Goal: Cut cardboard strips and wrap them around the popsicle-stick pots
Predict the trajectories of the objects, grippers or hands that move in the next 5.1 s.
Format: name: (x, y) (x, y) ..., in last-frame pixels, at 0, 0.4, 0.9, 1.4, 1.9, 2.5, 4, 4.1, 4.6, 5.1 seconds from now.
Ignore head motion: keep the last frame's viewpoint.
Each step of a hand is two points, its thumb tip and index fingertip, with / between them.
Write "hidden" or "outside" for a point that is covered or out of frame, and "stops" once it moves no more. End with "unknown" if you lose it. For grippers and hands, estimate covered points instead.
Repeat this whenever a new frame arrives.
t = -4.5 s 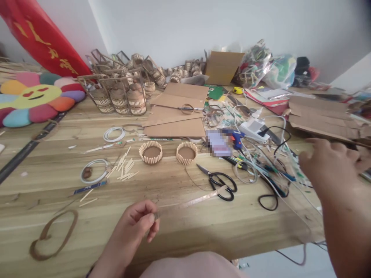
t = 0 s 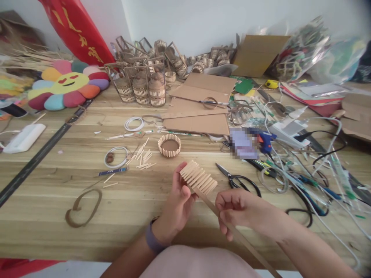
thin cardboard strip: (235, 231) (235, 233) (237, 233) (236, 234) (207, 203) (202, 200) (213, 195) (208, 194) (203, 196) (225, 197)
popsicle-stick pot: (198, 179) (199, 180) (200, 181) (201, 181) (200, 181) (197, 180) (196, 177) (191, 174) (191, 175) (197, 181)
left hand: (186, 185)/(188, 165) (196, 192)/(189, 166) (198, 192)/(190, 167) (199, 190)/(191, 167) (191, 183)/(186, 165) (190, 185)/(180, 162) (202, 193)/(178, 158) (195, 190)/(176, 157) (187, 186)/(182, 160) (182, 190)/(193, 167)
right hand: (222, 223)/(224, 217) (222, 221)/(222, 218) (224, 221)/(222, 215) (222, 222)/(221, 216) (215, 212)/(217, 215) (210, 197)/(211, 206) (203, 196)/(208, 190) (205, 197)/(209, 188) (217, 196)/(217, 201) (213, 192)/(212, 197)

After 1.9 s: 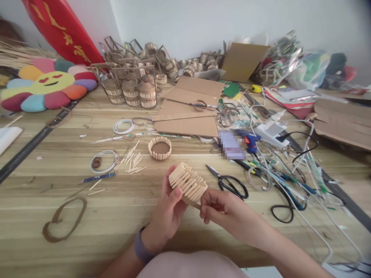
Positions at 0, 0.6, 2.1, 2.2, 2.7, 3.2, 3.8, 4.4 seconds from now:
thin cardboard strip: (196, 205) (192, 203) (202, 197) (197, 196) (192, 198) (213, 198) (192, 200) (208, 206)
popsicle-stick pot: (188, 184) (185, 183) (185, 179) (180, 176) (180, 177) (185, 182) (189, 180) (186, 181)
left hand: (180, 186)/(176, 168) (179, 188)/(170, 165) (190, 196)/(167, 160) (183, 193)/(165, 160) (175, 189)/(172, 163) (171, 194)/(183, 169) (170, 180)/(168, 167) (194, 203)/(169, 163)
right hand: (204, 214)/(206, 217) (199, 199)/(200, 208) (192, 199)/(197, 192) (194, 199)/(198, 190) (205, 197)/(206, 203) (202, 194)/(201, 199) (201, 196)/(202, 205) (196, 201)/(197, 207)

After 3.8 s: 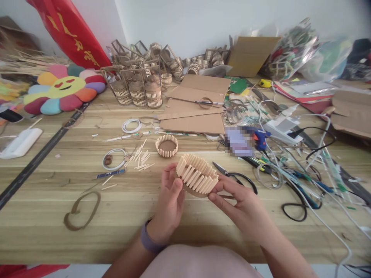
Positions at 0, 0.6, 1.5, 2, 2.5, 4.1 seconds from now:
thin cardboard strip: (200, 195) (216, 201) (204, 192) (202, 197) (196, 209) (193, 190)
popsicle-stick pot: (197, 175) (194, 176) (182, 168) (188, 175) (193, 182) (168, 167)
left hand: (179, 175)/(176, 164) (202, 197)/(177, 160) (185, 185)/(171, 158) (183, 193)/(181, 162) (184, 202)/(186, 162) (165, 179)/(167, 157)
right hand: (209, 191)/(210, 200) (204, 195)/(205, 202) (212, 198)/(211, 187) (215, 190)/(216, 196) (213, 188)/(209, 191) (228, 201)/(227, 190)

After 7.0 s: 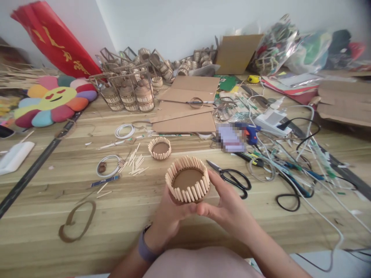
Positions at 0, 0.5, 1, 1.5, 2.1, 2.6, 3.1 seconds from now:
thin cardboard strip: (187, 204) (196, 214) (196, 193) (197, 175) (193, 167) hidden hidden
popsicle-stick pot: (187, 180) (193, 190) (204, 197) (206, 199) (200, 189) (186, 147) (181, 147)
left hand: (198, 203)/(185, 166) (203, 222)/(198, 172) (208, 220)/(187, 171) (199, 210)/(198, 179) (189, 193)/(192, 172) (161, 156)/(163, 158) (169, 165)/(169, 159)
right hand: (196, 212)/(193, 165) (209, 205)/(198, 179) (221, 192)/(203, 172) (211, 201)/(207, 170) (212, 181)/(205, 170) (192, 142)/(193, 145) (200, 131)/(201, 136)

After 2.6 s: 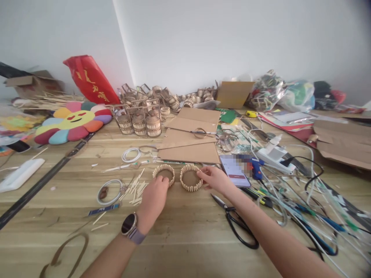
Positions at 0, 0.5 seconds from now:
left hand: (164, 184)/(167, 186) (172, 196)/(173, 189)
right hand: (197, 172)/(197, 175) (204, 162)/(205, 166)

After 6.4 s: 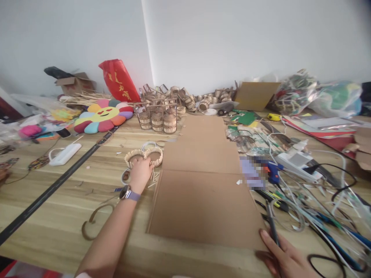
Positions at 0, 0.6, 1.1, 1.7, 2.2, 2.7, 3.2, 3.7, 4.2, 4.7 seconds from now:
black pen: (271, 222) (279, 227) (283, 222) (265, 208) (212, 138) (216, 137) (231, 180) (231, 195) (237, 197) (235, 208)
wide straight cardboard strip: hidden (212, 146) (212, 146) (212, 146) (201, 141) (200, 136) (204, 167) (212, 182) (211, 181) (206, 203)
left hand: (152, 165)/(149, 165) (155, 165)/(151, 159) (171, 245)/(175, 203) (174, 232)/(180, 207) (172, 236)/(182, 209) (174, 236)/(178, 204) (152, 191)/(155, 175) (158, 194)/(162, 195) (153, 189)/(160, 178) (169, 224)/(172, 213)
right hand: (257, 226)/(258, 241) (266, 227)/(264, 230) (283, 229)/(278, 233) (263, 209)/(260, 209) (213, 143)/(213, 139) (217, 143)/(217, 139) (228, 187)/(224, 187) (227, 201)/(221, 201) (235, 210)/(229, 197) (245, 224)/(232, 206)

